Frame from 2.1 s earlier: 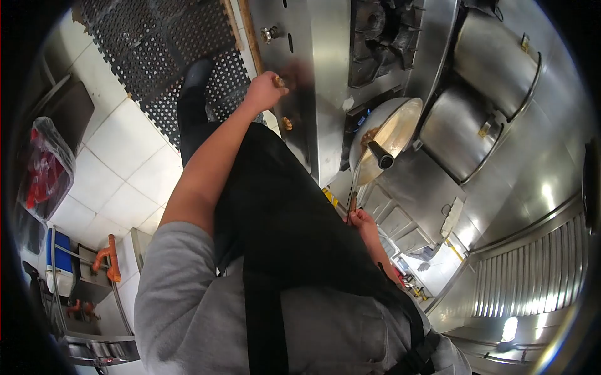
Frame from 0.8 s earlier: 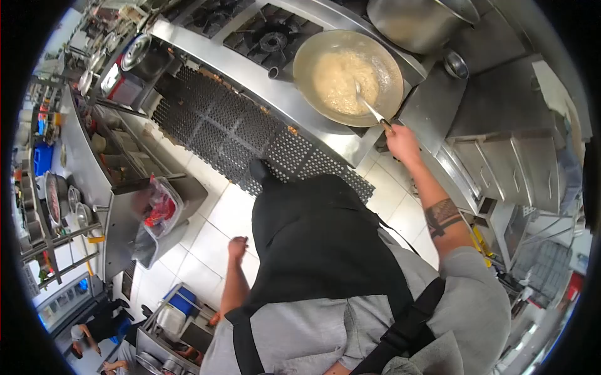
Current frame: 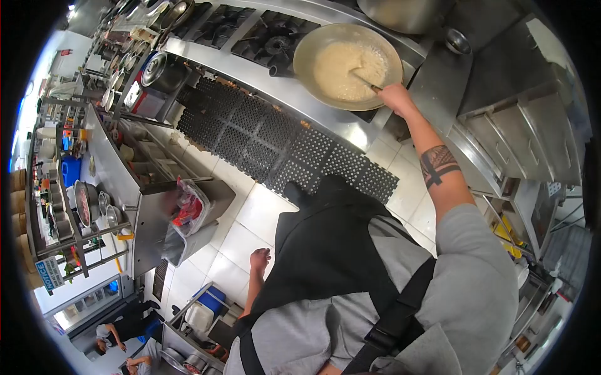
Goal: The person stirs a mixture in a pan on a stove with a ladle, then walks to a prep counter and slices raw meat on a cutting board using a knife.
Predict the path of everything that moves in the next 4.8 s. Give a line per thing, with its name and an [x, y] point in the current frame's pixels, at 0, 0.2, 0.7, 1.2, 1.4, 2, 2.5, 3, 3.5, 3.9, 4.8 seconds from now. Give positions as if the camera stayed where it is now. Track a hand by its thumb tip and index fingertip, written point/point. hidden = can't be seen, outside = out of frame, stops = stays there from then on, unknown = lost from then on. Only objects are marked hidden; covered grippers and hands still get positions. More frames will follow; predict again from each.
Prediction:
metal ladle with wooden handle: [366, 82] [384, 92] [390, 80] [383, 72] [370, 91] [391, 78] [380, 72] [369, 80] [369, 89] [367, 86] [370, 90]
right hand: [379, 89]/[387, 98] [402, 96]/[411, 104] [407, 87]/[415, 94] [397, 84]/[406, 87] [388, 94]/[399, 99] [406, 87]/[419, 90] [393, 80]/[402, 84] [385, 84]/[397, 88] [389, 89]/[401, 92] [384, 85]/[395, 88] [389, 90]/[398, 92]

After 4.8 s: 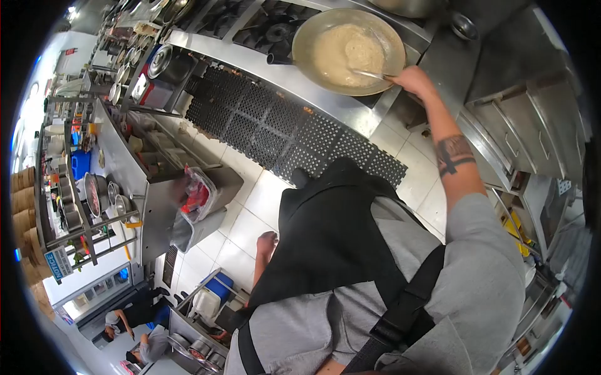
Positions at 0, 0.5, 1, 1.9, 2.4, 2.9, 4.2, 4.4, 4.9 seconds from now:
metal ladle with wooden handle: [371, 75] [367, 75] [348, 89] hidden hidden hidden hidden hidden hidden
yellow-handled chef's knife: hidden hidden hidden [118, 258] [118, 254] [116, 245] [110, 237] [110, 240] [113, 243]
left hand: [276, 238]/[277, 232] [276, 242]/[275, 238] [256, 267]/[259, 266] [228, 305]/[232, 305] [179, 310]/[181, 309] [141, 280]/[140, 278] [96, 189]/[97, 185] [89, 190]/[90, 186] [92, 197]/[93, 194]
right hand: [390, 75]/[401, 77] [384, 82]/[394, 88] [352, 108]/[356, 110] [157, 264]/[159, 260] [127, 263]/[125, 257] [123, 254]/[125, 250] [114, 246]/[117, 242] [114, 248]/[118, 245] [119, 252]/[122, 249]

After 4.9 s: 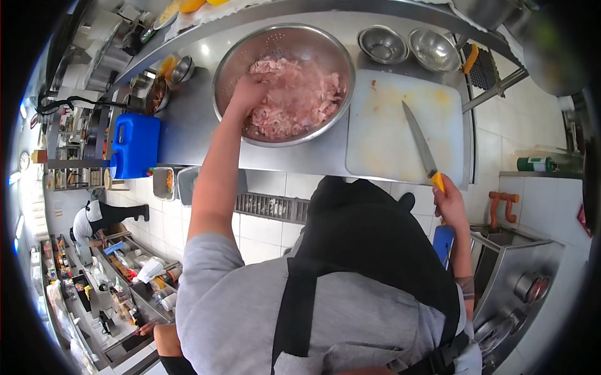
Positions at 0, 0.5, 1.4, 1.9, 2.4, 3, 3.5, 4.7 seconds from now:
yellow-handled chef's knife: [427, 157] [431, 164] [467, 179] [441, 185] [461, 190] [449, 187] [444, 184] [452, 166]
piece of raw meat: hidden [272, 92] [412, 151] [412, 154] [397, 154] [418, 152] [416, 153] [422, 149]
left hand: [271, 87]/[275, 83] [283, 87]/[272, 87] [389, 123]/[389, 113] [413, 156]/[402, 148] [409, 147]/[408, 142] [406, 160]/[406, 152] [413, 151]/[407, 142] [426, 149]/[425, 138]
right hand: [436, 188]/[438, 175] [440, 189]/[440, 182] [464, 202]/[467, 204] [440, 209]/[443, 213] [452, 210]/[451, 216] [442, 211]/[442, 218] [443, 206]/[445, 210] [454, 195]/[455, 190]

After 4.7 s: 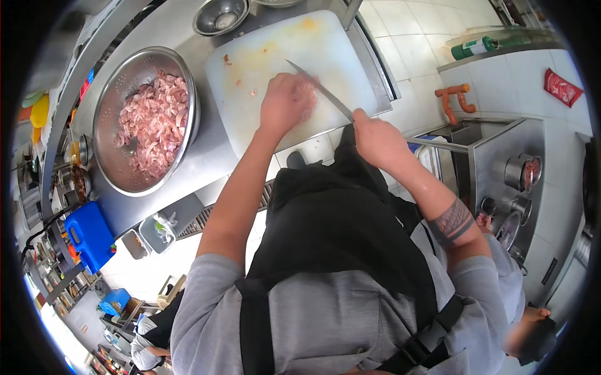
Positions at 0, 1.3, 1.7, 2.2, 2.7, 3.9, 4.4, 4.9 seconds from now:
yellow-handled chef's knife: [336, 101] [322, 85] [331, 111] [327, 83] [336, 89] [326, 127] [323, 128] [308, 92]
piece of raw meat: [304, 96] [303, 99] [307, 98] [294, 107] [284, 109] [283, 108] [288, 107] [279, 110]
left hand: [306, 94]/[300, 83] [304, 99]/[299, 89] [305, 101]/[303, 91] [285, 107]/[277, 93] [282, 121]/[280, 103] [274, 116]/[270, 103] [288, 110]/[287, 100] [284, 111]/[281, 103]
right hand: [364, 129]/[364, 123] [348, 108]/[346, 101] [359, 138]/[358, 133] [349, 109]/[351, 104] [358, 118]/[363, 116] [347, 149]/[355, 148] [348, 157]/[350, 153] [333, 119]/[334, 114]

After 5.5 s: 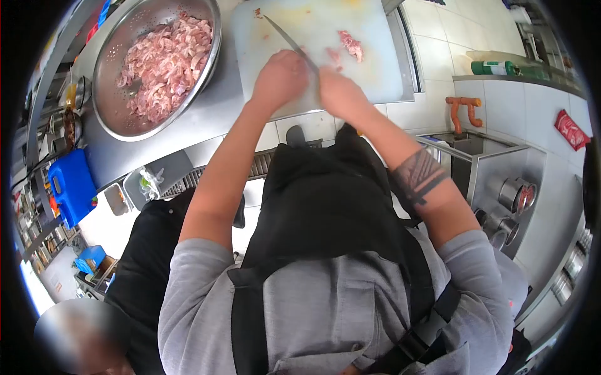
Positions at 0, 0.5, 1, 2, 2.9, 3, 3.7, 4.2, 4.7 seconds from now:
yellow-handled chef's knife: [306, 58] [355, 92] [359, 89] [364, 92] [347, 91] [342, 92] [325, 93] [328, 110] [331, 105]
piece of raw meat: [300, 69] [300, 78] [299, 77] [299, 78] [296, 79] [294, 80] [294, 83] [294, 88] [283, 81]
left hand: [304, 74]/[303, 63] [294, 83]/[295, 73] [292, 89]/[289, 75] [305, 84]/[296, 69] [301, 83]/[294, 69] [297, 83]/[291, 68] [296, 84]/[293, 74] [294, 87]/[289, 74] [282, 79]/[278, 68]
right hand: [332, 87]/[332, 82] [375, 120]/[380, 117] [375, 120]/[378, 120] [376, 122]/[381, 120] [367, 121]/[370, 118] [367, 124]/[371, 122] [346, 115]/[348, 113] [351, 138]/[355, 134] [357, 127]/[358, 125]

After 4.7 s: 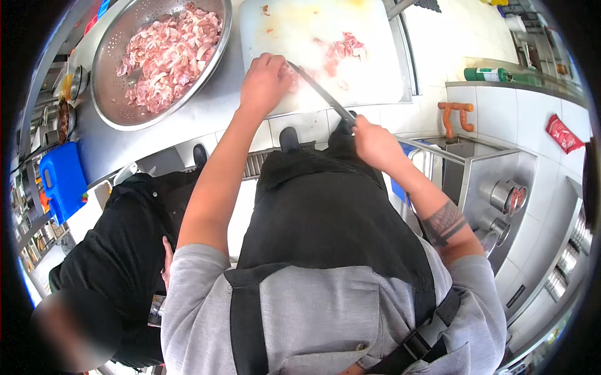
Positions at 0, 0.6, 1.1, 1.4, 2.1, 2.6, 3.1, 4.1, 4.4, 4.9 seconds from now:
yellow-handled chef's knife: [334, 103] [359, 83] [358, 82] [347, 93] [343, 108] [340, 93] [315, 67] [330, 65] [343, 88] [340, 107]
piece of raw meat: [288, 77] [287, 84] [297, 66] [309, 72] [317, 80] [312, 80] [313, 82] [304, 78] [294, 78] [299, 79]
left hand: [288, 76]/[284, 64] [288, 84]/[276, 78] [291, 68]/[281, 54] [304, 75]/[302, 70] [318, 83]/[318, 75] [319, 84]/[313, 73] [314, 88]/[313, 78] [300, 85]/[299, 78] [293, 89]/[291, 78] [304, 79]/[302, 71]
right hand: [359, 126]/[361, 124] [371, 110]/[377, 111] [369, 111]/[375, 112] [363, 123]/[370, 123] [363, 144]/[363, 139] [364, 126]/[364, 119] [336, 101]/[336, 93] [347, 96]/[349, 90] [363, 120]/[365, 117] [365, 143]/[365, 138]

